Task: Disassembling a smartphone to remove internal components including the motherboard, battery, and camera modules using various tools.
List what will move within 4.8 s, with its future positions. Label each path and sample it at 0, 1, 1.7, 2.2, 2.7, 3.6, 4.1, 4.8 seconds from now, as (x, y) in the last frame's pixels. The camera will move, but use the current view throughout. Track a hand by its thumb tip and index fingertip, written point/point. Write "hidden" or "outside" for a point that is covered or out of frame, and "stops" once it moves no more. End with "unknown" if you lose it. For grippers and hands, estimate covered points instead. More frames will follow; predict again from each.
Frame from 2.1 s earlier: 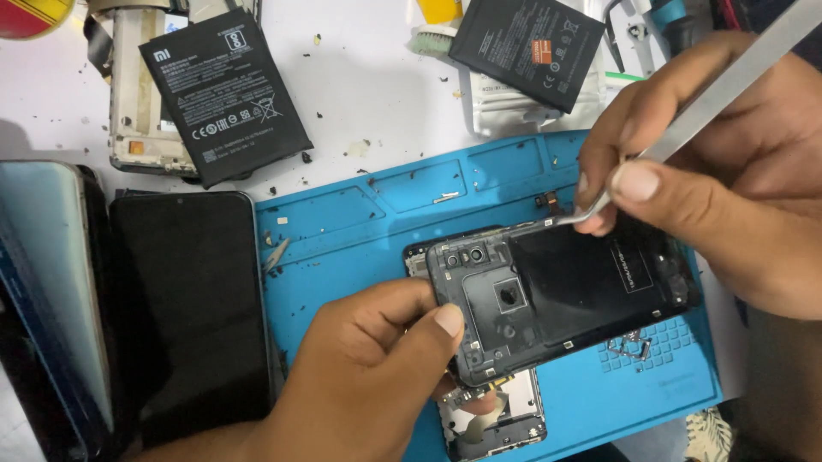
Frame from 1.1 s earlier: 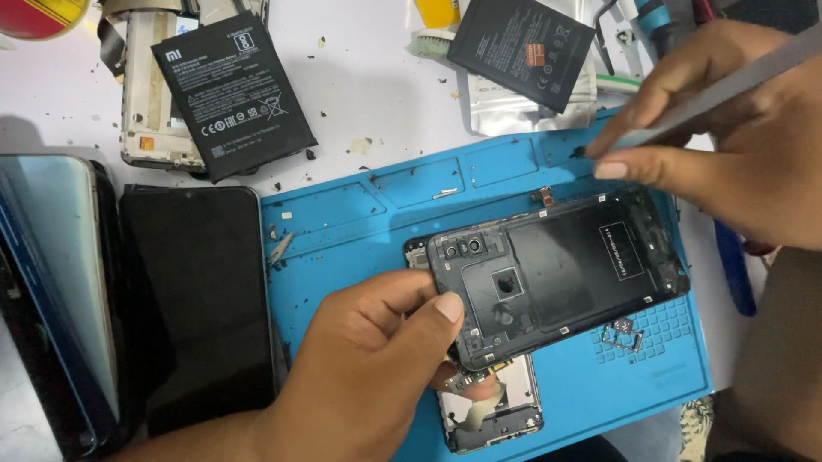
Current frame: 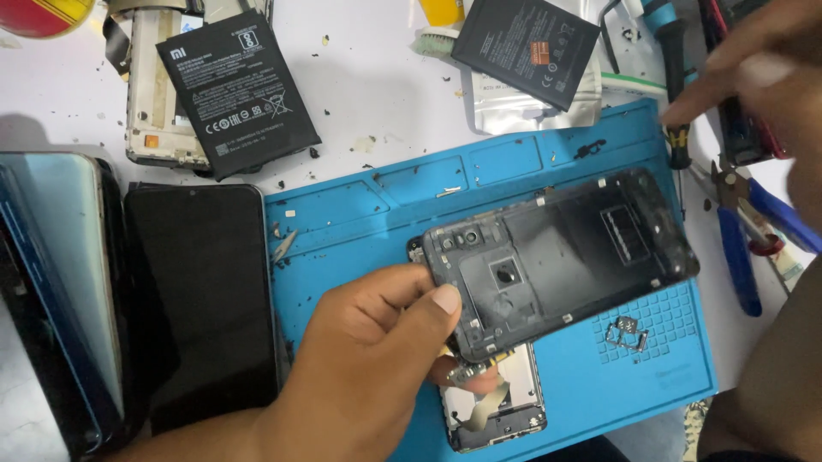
metal tweezers: hidden (583, 119) (578, 126) (615, 165) (561, 149) stops
black phone back cover: (560, 264) (498, 119) (434, 111) stops
phone motherboard: (469, 366) (485, 305) (485, 299) (489, 291) (493, 287) (485, 293) (453, 288) (448, 288)
rear camera module: hidden (569, 223) (569, 223) (569, 223) (556, 223) (544, 237) (537, 248) (519, 286)
left hand: (453, 291)/(444, 342) (441, 280)/(469, 256) (469, 311)/(461, 235) (471, 312)/(462, 237) (479, 321)/(470, 234) (464, 307)/(453, 273) (433, 291)/(412, 282) (450, 298)/(429, 214)
right hand: (753, 53)/(701, 60) (540, 152)/(553, 147) (551, 143)/(548, 111) (604, 169)/(607, 131) (567, 238)/(570, 203) (591, 227)/(586, 201) (590, 261)/(588, 233) (580, 276)/(555, 257)

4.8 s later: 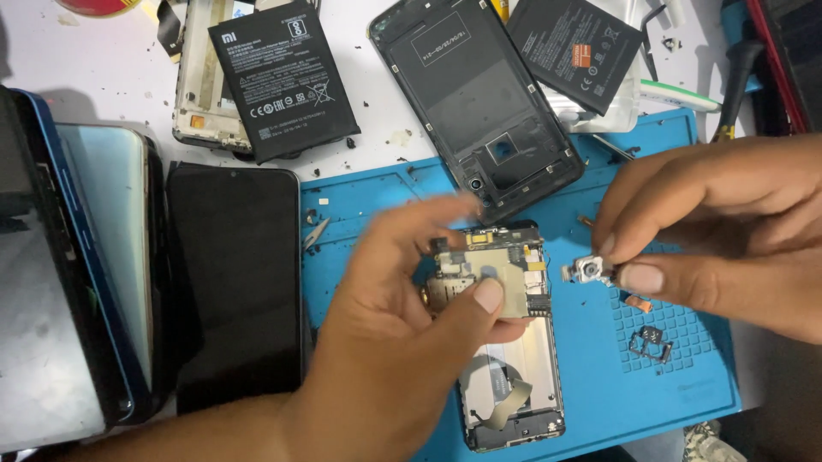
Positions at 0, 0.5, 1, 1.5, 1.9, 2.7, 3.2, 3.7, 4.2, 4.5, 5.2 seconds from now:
phone motherboard: (491, 277) (518, 284) (512, 281) (515, 282) (512, 278) (509, 289) (506, 279) (491, 277) (494, 288) (502, 294) (511, 302)
rear camera module: (587, 269) (544, 306) (539, 299) (543, 298) (546, 279) (554, 302) (576, 260) (564, 246) (590, 252) (574, 280) (570, 283)
left hand: (495, 286)/(473, 204) (517, 315)/(534, 313) (518, 319)/(530, 315) (522, 325)/(531, 322) (509, 308)/(519, 310) (522, 321)/(537, 315) (510, 303)/(519, 278) (507, 301)/(486, 253) (499, 307)/(478, 260) (509, 326)/(494, 240) (513, 327)/(515, 269)
right hand: (624, 273)/(599, 254) (580, 298)/(547, 294) (572, 344)/(553, 300) (544, 331)/(552, 303) (633, 245)/(625, 243) (570, 303)/(534, 272) (589, 263)/(581, 262) (594, 259)/(558, 221) (600, 245)/(568, 228) (598, 267)/(563, 268) (582, 284)/(596, 249)

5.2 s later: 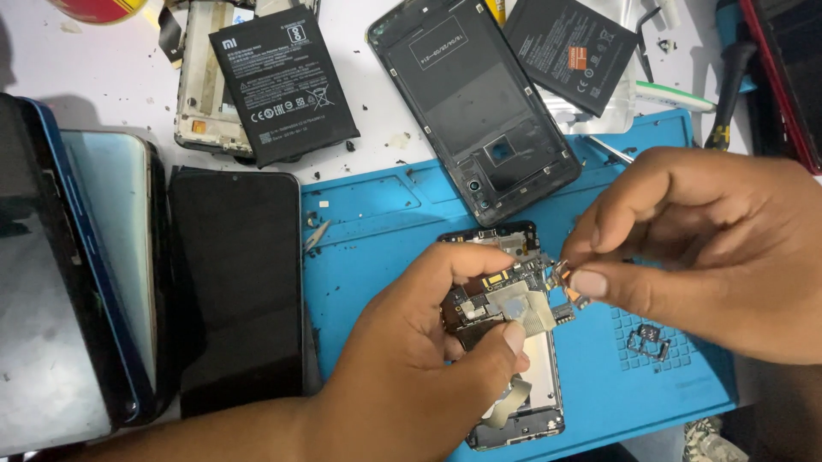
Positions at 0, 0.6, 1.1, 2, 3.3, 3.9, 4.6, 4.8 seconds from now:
phone motherboard: (510, 303) (511, 297) (518, 301) (515, 307) (519, 321) (532, 331) (525, 325) (512, 298)
rear camera module: (566, 285) (552, 273) (548, 271) (527, 288) (532, 303) (541, 314) (527, 297) (516, 252)
left hand: (513, 327)/(514, 270) (520, 326)/(513, 268) (534, 331)/(520, 279) (503, 297)/(488, 320) (514, 317)/(504, 321) (521, 324)/(499, 341) (500, 307)/(491, 309) (488, 290)/(483, 269)
right hand: (580, 285)/(593, 250) (564, 281)/(569, 250) (566, 292)/(550, 252) (548, 305)/(540, 308) (554, 311)/(566, 322) (560, 324)/(589, 342) (631, 263)/(626, 268) (646, 320)/(624, 299)

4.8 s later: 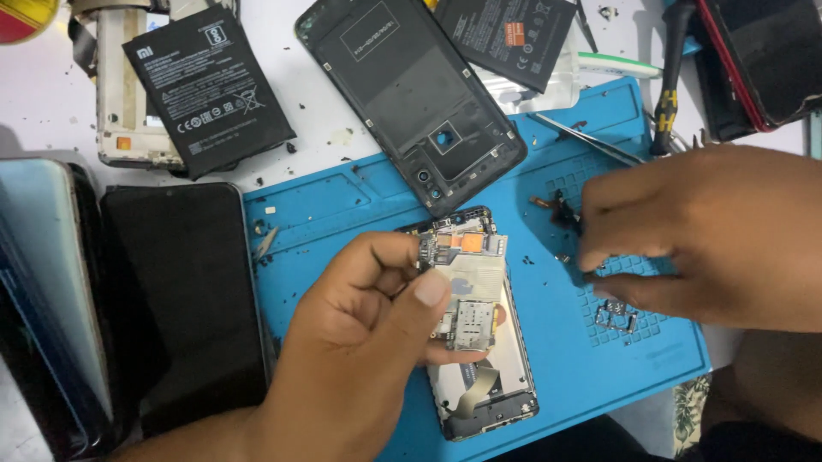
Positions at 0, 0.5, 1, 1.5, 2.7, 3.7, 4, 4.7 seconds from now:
phone motherboard: (465, 287) (468, 284) (471, 281) (469, 320) (482, 334) (479, 326) stops
rear camera module: (465, 241) (470, 238) (511, 259) hidden (504, 366) (503, 351) (507, 345) (499, 348)
small front camera module with copper flex: (592, 284) (594, 286) (564, 268) (506, 312) (516, 296) (508, 295) (505, 287) (506, 285)
left hand: (437, 283)/(437, 261) (414, 262)/(436, 280) (463, 330)/(480, 244) (483, 343)/(490, 304) (460, 323)/(496, 270) (465, 321)/(488, 279) (471, 328)/(484, 287) (467, 319)/(485, 278)
right hand: (610, 295)/(588, 276) (593, 298)/(609, 297) (580, 264)/(546, 236) (518, 311)/(502, 297) (549, 317)/(515, 299) (524, 306)/(509, 301) (524, 297)/(509, 288) (531, 294)/(506, 281)

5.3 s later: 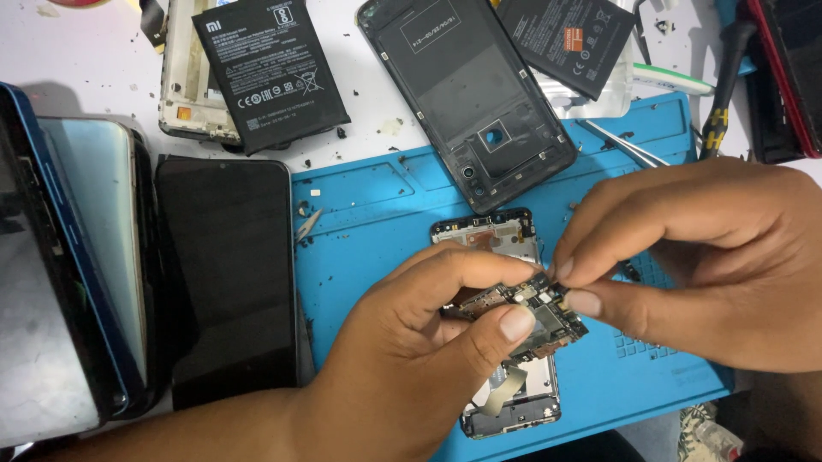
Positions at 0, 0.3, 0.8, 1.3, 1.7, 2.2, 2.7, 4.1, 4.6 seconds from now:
phone motherboard: (529, 317) (529, 320) (528, 321) (524, 321) (525, 321) (521, 329) (507, 339) (502, 337) (499, 304)
rear camera module: (546, 349) (545, 352) (545, 357) (542, 352) (540, 355) hidden hidden hidden (523, 341)
small front camera module with copper flex: (556, 287) (557, 294) (551, 297) (553, 296) (549, 294) (552, 310) (539, 326) (532, 318) (515, 269)
left hand: (521, 314)/(537, 277) (521, 315)/(539, 276) (520, 316)/(535, 284) (522, 320)/(540, 272) (524, 321)/(541, 269) (522, 334)/(544, 286) (516, 341)/(536, 304) (516, 331)/(538, 309) (509, 301)/(518, 254)
right hand: (567, 299)/(562, 280) (572, 303)/(563, 285) (568, 313)/(555, 293) (571, 307)/(557, 292) (566, 311)/(557, 290) (572, 322)/(567, 297) (556, 340)/(571, 305) (550, 345)/(562, 306) (556, 326)/(551, 260)

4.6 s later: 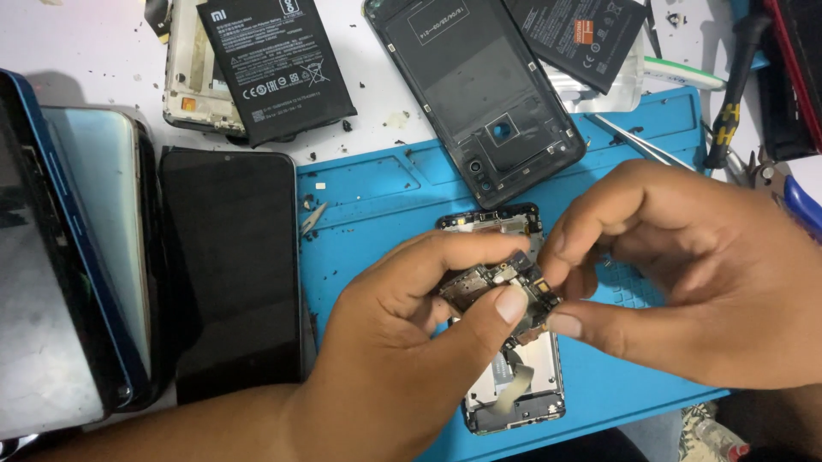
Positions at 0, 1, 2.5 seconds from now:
phone motherboard: (503, 298) (509, 299) (592, 200)
left hand: (514, 294)/(523, 247) (519, 306)/(498, 290) (505, 332)/(436, 217)
right hand: (560, 320)/(557, 253) (591, 313)/(600, 251) (629, 186)/(578, 201)

